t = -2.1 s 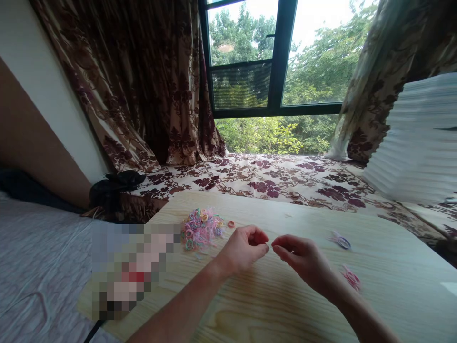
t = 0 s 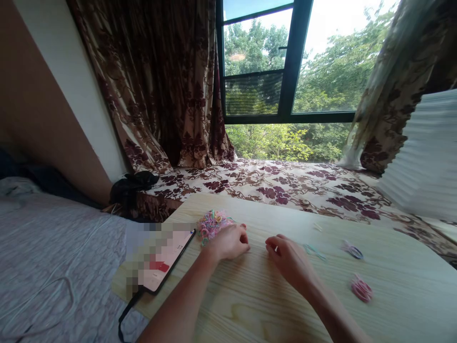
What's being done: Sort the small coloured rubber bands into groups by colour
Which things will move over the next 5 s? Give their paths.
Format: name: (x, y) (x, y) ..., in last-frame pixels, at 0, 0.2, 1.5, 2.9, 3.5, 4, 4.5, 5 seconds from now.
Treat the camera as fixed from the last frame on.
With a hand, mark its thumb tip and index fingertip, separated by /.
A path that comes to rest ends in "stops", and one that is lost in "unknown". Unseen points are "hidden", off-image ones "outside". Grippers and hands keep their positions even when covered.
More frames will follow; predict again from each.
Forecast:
tiny pale pink rubber band: hidden hidden (248, 247) (266, 245) (339, 241) (356, 251) (352, 248) (348, 244)
left hand: (246, 246)/(248, 250) (243, 247)/(246, 251) (244, 243)/(248, 247) (259, 247)/(261, 249) (257, 244)/(261, 248) (253, 237)/(255, 242) (233, 226)/(233, 231) (243, 227)/(246, 229)
right hand: (269, 245)/(266, 251) (271, 248)/(265, 252) (269, 248)/(263, 253) (272, 245)/(268, 251) (338, 241)/(335, 243) (360, 249)/(358, 251) (329, 233)/(325, 234) (271, 253)/(267, 259)

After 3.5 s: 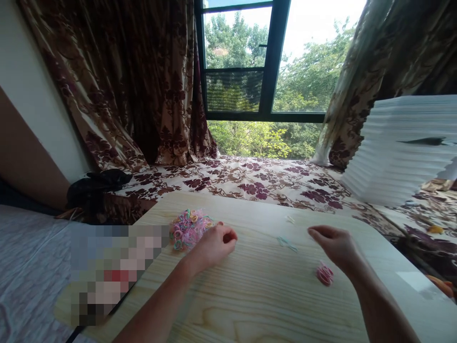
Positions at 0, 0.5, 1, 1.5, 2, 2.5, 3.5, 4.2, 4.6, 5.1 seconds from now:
coral pink hair band: (220, 224) (220, 224) (220, 224) (220, 224) (222, 229) (245, 241) (328, 265) (328, 276) stops
tiny pale pink rubber band: (308, 231) (322, 238) (318, 236) (314, 233) (314, 233) (314, 233) hidden hidden hidden hidden
tiny teal rubber band: hidden hidden hidden hidden hidden hidden hidden (301, 243) (285, 243) (283, 242)
left hand: (233, 241)/(237, 244) (228, 234)/(231, 238) (209, 224)/(209, 229) (220, 225)/(223, 226) (222, 228)/(224, 232) (247, 241)/(245, 237) (239, 245)/(240, 245) (237, 244)/(239, 244) (237, 244)/(239, 244) (208, 231)/(211, 232)
right hand: (307, 230)/(305, 233) (325, 236)/(324, 238) (299, 224)/(296, 225) (246, 248)/(243, 254) (247, 247)/(243, 250) (255, 239)/(250, 237) (330, 258)/(332, 271) (309, 246)/(305, 250) (292, 242)/(289, 247) (251, 245)/(249, 252)

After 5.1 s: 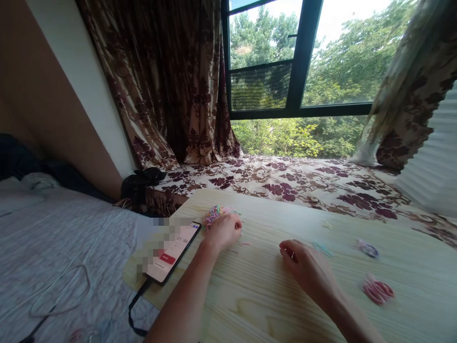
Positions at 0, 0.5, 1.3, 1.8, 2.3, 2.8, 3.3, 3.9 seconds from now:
yellow hair band: hidden hidden (268, 236) (273, 240) (280, 244) (287, 242) (334, 227) (334, 227)
left hand: (237, 228)/(240, 230) (253, 235)/(258, 236) (268, 232)/(267, 233) (274, 236)/(273, 239) (279, 240)/(281, 241) (275, 241)/(279, 243) (273, 241)/(278, 245) (262, 228)/(266, 232)
right hand: (283, 247)/(280, 254) (280, 249)/(277, 256) (281, 248)/(273, 250) (282, 243)/(275, 243) (285, 241)/(282, 248) (293, 239)/(289, 244) (338, 224)/(336, 228) (339, 216)/(337, 222)

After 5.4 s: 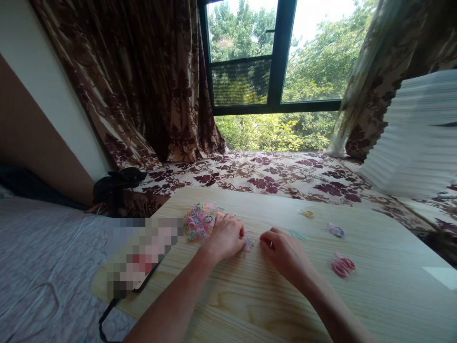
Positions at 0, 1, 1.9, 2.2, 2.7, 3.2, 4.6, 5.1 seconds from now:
dark purple hair band: hidden (251, 232) (300, 218) (342, 229) (341, 232) hidden hidden hidden
bunch of dark purple bands: (338, 232) (338, 232) (338, 232) (338, 232) (338, 232) (340, 232) (347, 232) (350, 237)
left hand: (242, 236)/(242, 239) (250, 227)/(253, 226) (253, 226)/(255, 227) (248, 222)/(249, 226) (245, 220)/(246, 225) stops
right hand: (265, 239)/(260, 245) (260, 234)/(255, 233) (302, 219)/(301, 224) (345, 227)/(344, 230) (346, 231)/(341, 231) (340, 228)/(342, 231) (347, 228)/(351, 241) unknown

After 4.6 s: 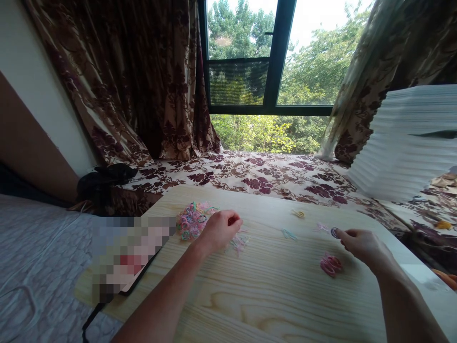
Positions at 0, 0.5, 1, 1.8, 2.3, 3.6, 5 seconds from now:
bunch of dark purple bands: (335, 232) (338, 237) (341, 242) (350, 246) stops
dark purple hair band: hidden hidden hidden hidden hidden (253, 229) (343, 240)
left hand: (240, 220)/(240, 227) (239, 220)/(239, 226) (237, 219)/(237, 224) (234, 224)/(236, 228) (234, 222)/(236, 224) (248, 230)/(250, 226) (242, 226)/(245, 222)

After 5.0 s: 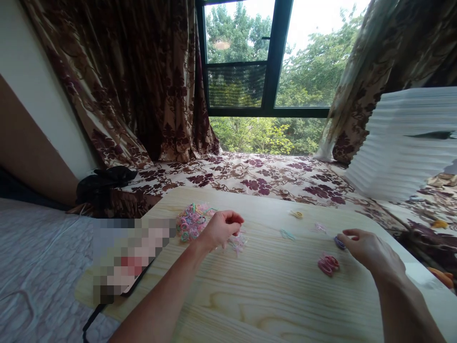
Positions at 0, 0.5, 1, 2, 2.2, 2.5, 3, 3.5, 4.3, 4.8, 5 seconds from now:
tiny pale pink rubber band: hidden hidden (247, 231) (248, 236) (249, 235) (249, 235) (250, 237) (253, 237) (258, 231) (323, 220) (328, 226)
left hand: (241, 227)/(243, 223) (239, 227)/(243, 222) (248, 232)/(248, 228) (251, 236)/(252, 232) (252, 236)/(252, 232) (252, 233)/(251, 230) (254, 236)/(253, 233) (253, 232)/(252, 234) (247, 232)/(252, 231) (247, 243)/(250, 245) (247, 243)/(250, 245)
right hand: (338, 233)/(341, 235) (341, 230)/(344, 227) (259, 230)/(255, 233) (246, 240)/(246, 243) (250, 239)/(247, 243) (247, 238)/(247, 242) (250, 238)/(250, 244) (255, 237)/(254, 244) (258, 231)/(256, 236) (322, 219)/(319, 218) (332, 225)/(330, 225)

